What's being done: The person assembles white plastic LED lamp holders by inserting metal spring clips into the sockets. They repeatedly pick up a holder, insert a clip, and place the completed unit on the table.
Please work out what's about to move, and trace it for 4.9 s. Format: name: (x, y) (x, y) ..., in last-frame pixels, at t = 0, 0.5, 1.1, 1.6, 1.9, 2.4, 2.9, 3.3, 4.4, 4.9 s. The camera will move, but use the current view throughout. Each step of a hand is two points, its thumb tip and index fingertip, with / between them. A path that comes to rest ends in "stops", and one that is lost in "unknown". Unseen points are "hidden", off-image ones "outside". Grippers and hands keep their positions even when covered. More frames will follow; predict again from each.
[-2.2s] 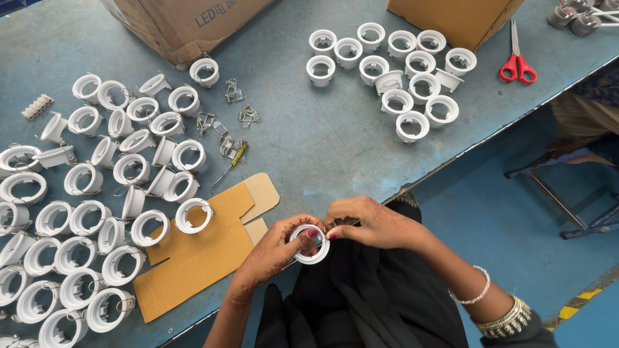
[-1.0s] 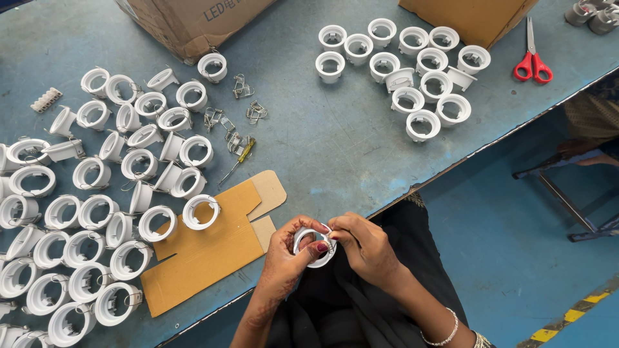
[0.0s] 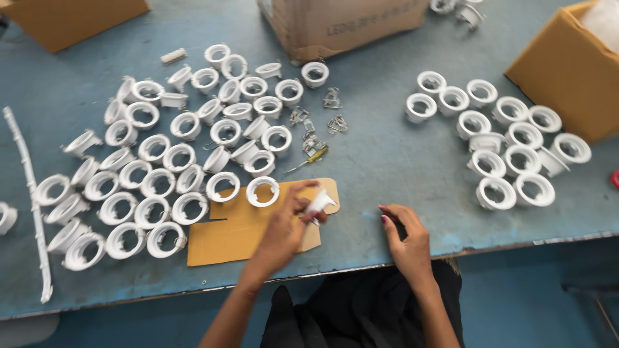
white plastic lamp holder: (318, 205) (190, 120) (181, 78) (196, 90) stops
white plastic lamp holder: (420, 107) (420, 107) (420, 107) (420, 107) (420, 107) (420, 107) (420, 107) (420, 107) (427, 98) (390, 161)
metal spring clip: hidden hidden hidden hidden (318, 128) (330, 119) (383, 175) (397, 181) (446, 182) (439, 196)
left hand: (315, 214)/(317, 186) (194, 124)/(185, 104) (202, 82)/(195, 66) (306, 114)/(306, 100) (325, 124)/(320, 117) (323, 129)/(322, 123) (384, 174)/(384, 172) (391, 180)/(388, 181) (435, 112)/(434, 97) (390, 141)/(410, 147)
right hand: (385, 218)/(383, 206) (386, 215)/(382, 209) (384, 213)/(379, 209) (375, 208)/(373, 201) (348, 131)/(347, 126) (348, 122)/(348, 124) (383, 177)/(383, 170) (400, 182)/(402, 182) (448, 189)/(436, 184) (444, 207)/(423, 199)

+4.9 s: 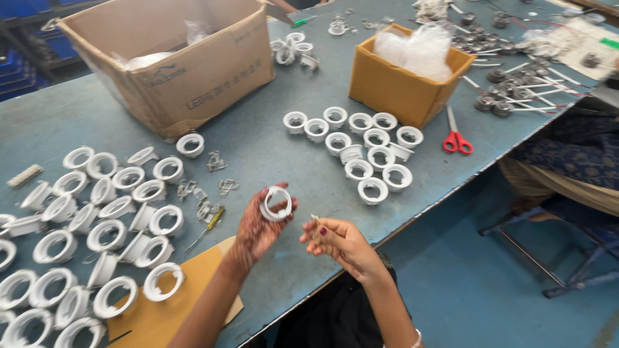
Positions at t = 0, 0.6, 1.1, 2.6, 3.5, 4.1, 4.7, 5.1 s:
white plastic lamp holder: (277, 204) (284, 269) (274, 272) (277, 271) (287, 292) (288, 286) (284, 298) (284, 303)
metal spring clip: (315, 221) (298, 283) (295, 283) (292, 276) (294, 268) (301, 276) (299, 284) (299, 288)
left hand: (264, 189)/(285, 186) (255, 258)/(293, 255) (276, 272)/(290, 263) (287, 252)/(270, 242) (294, 260)/(314, 256) (296, 264)/(298, 256) (295, 275)/(296, 290) (294, 283)/(296, 297)
right hand: (321, 229)/(306, 229) (311, 282)/(303, 296) (302, 287)/(296, 301) (293, 265)/(286, 268) (294, 265)/(289, 260) (303, 277)/(301, 278) (300, 283)/(300, 285) (300, 291)/(302, 292)

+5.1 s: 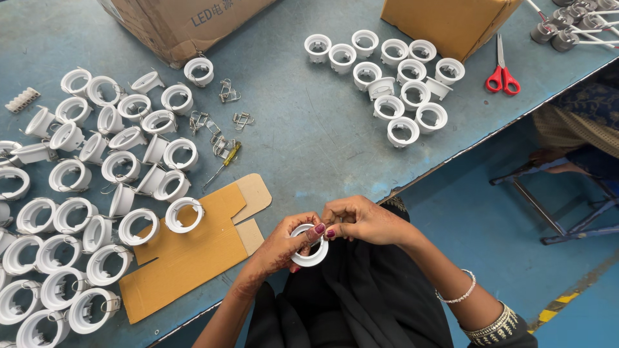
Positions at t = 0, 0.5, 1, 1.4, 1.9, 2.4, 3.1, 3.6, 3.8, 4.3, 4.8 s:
white plastic lamp holder: (309, 245) (316, 240) (309, 242) (297, 242) (253, 208) (207, 175) (213, 180) stops
tangled bunch of metal spring clips: (221, 147) (221, 147) (221, 147) (221, 147) (221, 147) (221, 147) (205, 125) (242, 139) (257, 144) stops
left hand: (320, 227)/(319, 240) (319, 233)/(322, 227) (318, 242)/(309, 234) (304, 232)/(298, 226) (270, 202)/(263, 195) (232, 186)/(230, 181) (203, 134)/(197, 134) (229, 131)/(220, 132) (226, 121)/(226, 119) (222, 124)/(220, 118) (242, 120)/(237, 115)
right hand: (326, 235)/(327, 235) (333, 229)/(326, 217) (327, 227)/(326, 223) (325, 245)/(311, 226) (315, 221)/(305, 195) (335, 211)/(326, 198) (339, 210)/(330, 202) (339, 211)/(330, 203) (345, 210)/(335, 203) (349, 208)/(339, 202) (354, 205)/(345, 199)

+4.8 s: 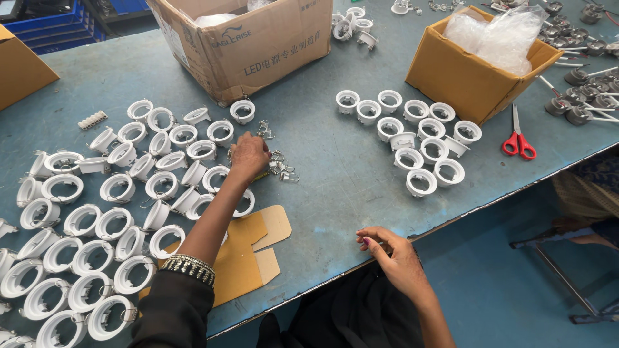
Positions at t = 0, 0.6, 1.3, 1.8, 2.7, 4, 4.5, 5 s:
white plastic lamp holder: (242, 202) (242, 202) (242, 202) (242, 202) (242, 202) (242, 202) (244, 198) (313, 255)
metal spring clip: hidden hidden (285, 156) (293, 161) (356, 251) (359, 249) (354, 251) (333, 267)
left hand: (269, 155)/(266, 152) (271, 157)/(268, 150) (295, 151)/(280, 152) (295, 152)/(291, 158) (354, 247)/(346, 256) (333, 232)/(315, 208) (245, 208)/(258, 183) (291, 230)/(324, 246)
right hand: (366, 241)/(358, 234) (367, 242)/(359, 235) (371, 244)/(362, 238) (362, 246)/(354, 239) (358, 257)/(357, 248) (366, 258)/(360, 247) (359, 260)/(351, 247) (345, 277)/(329, 279)

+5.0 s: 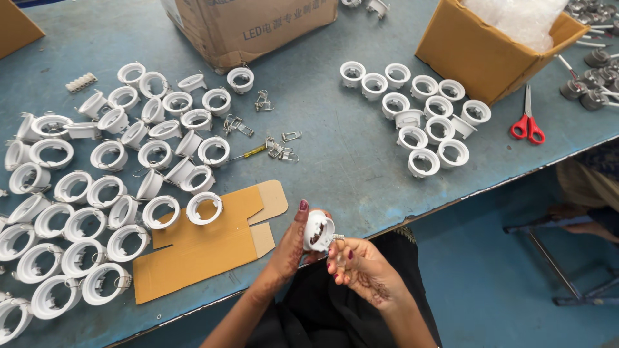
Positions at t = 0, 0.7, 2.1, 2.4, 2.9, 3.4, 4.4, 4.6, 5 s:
white plastic lamp holder: (318, 231) (318, 236) (301, 225) (305, 227) (307, 239) (309, 234) (312, 233) (309, 233) (304, 224)
metal spring clip: (338, 244) (334, 259) (316, 234) (315, 219) (313, 216) (327, 223) (334, 256) (329, 251) (324, 229)
left hand: (297, 205)/(329, 223) (337, 231)/(330, 232) (314, 209)/(307, 211) (309, 202)/(310, 205) (313, 217)/(327, 217) (297, 203)/(322, 215) (342, 235)/(325, 223) (333, 233)/(318, 223) (323, 215)/(309, 203)
right hand: (350, 254)/(333, 256) (346, 260)/(334, 264) (317, 223)/(313, 224) (317, 214)/(318, 214) (321, 218)/(317, 216) (332, 219)/(324, 219) (330, 249)/(321, 249) (328, 239)/(324, 243) (324, 222)/(321, 225)

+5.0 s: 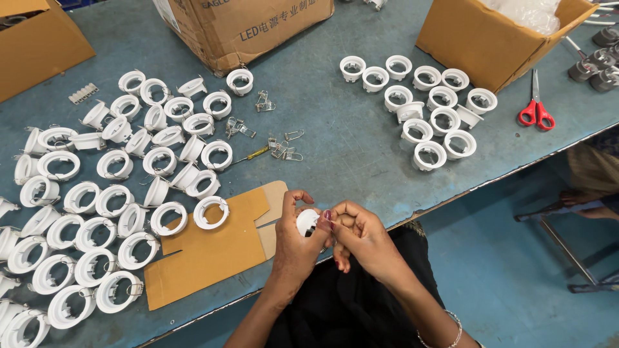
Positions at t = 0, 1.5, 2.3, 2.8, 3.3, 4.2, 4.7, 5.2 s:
white plastic lamp holder: (309, 223) (305, 224) (308, 223) (314, 235) (310, 236) (314, 252) (317, 246) (310, 248)
metal spring clip: (330, 228) (330, 209) (322, 228) (332, 255) (330, 253) (322, 227) (332, 231) (330, 236)
left hand: (328, 214)/(313, 201) (323, 206)/(322, 212) (320, 210)/(318, 208) (334, 231)/(328, 230) (332, 230)/(321, 233) (316, 221)/(328, 218) (320, 233)/(317, 225) (315, 235)/(313, 239)
right hand: (330, 220)/(327, 224) (334, 218)/(335, 205) (327, 232)/(328, 218) (340, 240)/(329, 253) (330, 245)/(323, 247) (324, 226)/(318, 221) (336, 234)/(331, 226) (333, 242)/(330, 249)

